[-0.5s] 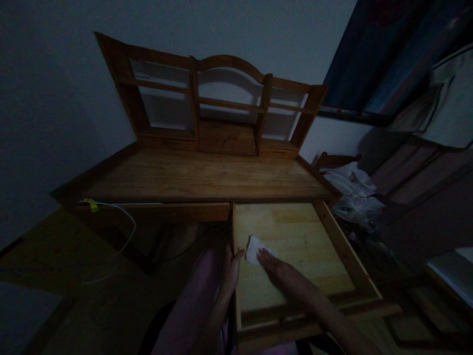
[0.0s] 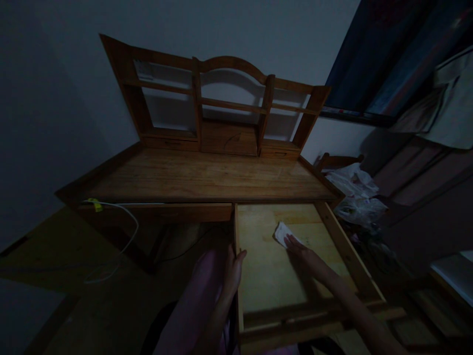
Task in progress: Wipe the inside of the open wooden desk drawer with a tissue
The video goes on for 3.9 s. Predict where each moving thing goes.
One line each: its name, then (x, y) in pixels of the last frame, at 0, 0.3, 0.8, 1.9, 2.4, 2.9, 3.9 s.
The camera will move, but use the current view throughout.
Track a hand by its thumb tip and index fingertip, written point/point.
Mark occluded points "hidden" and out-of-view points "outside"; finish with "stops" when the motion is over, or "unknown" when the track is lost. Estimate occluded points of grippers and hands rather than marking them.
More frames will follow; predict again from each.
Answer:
white tissue: (283, 235) (324, 234) (326, 262) (261, 242) (311, 245) (303, 241) (288, 256)
right hand: (304, 258)/(285, 240) (337, 257)/(324, 239) (320, 278)/(315, 279) (274, 273)/(258, 247) (321, 269)/(311, 242) (309, 245)/(305, 237) (288, 254)/(285, 250)

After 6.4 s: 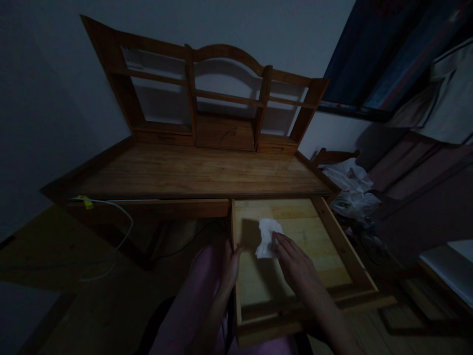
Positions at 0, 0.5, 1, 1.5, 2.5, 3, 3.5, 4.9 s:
white tissue: (268, 239) (270, 249) (270, 247) (268, 247) (264, 247) (256, 252) (245, 283) (265, 258)
right hand: (286, 259)/(270, 247) (287, 270)/(269, 253) (284, 270)/(270, 248) (278, 271)/(268, 248) (263, 266)/(265, 245) (266, 262)/(253, 247) (250, 278)/(239, 271) (272, 258)/(267, 252)

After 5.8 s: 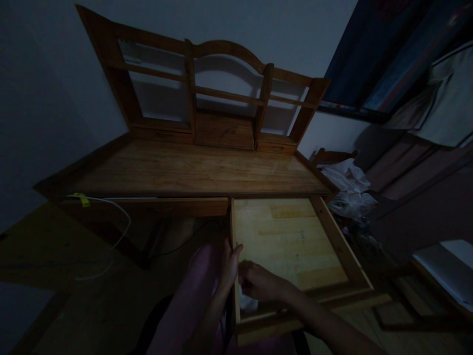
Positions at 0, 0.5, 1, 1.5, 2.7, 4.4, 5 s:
white tissue: (248, 299) (246, 299) (306, 285) (340, 279) (266, 266) (242, 265) (243, 265)
right hand: (246, 289)/(240, 287) (257, 301)/(251, 299) (308, 285)/(299, 274) (337, 273)/(334, 272) (273, 267)/(267, 259) (239, 259)/(241, 243) (240, 261)/(240, 257)

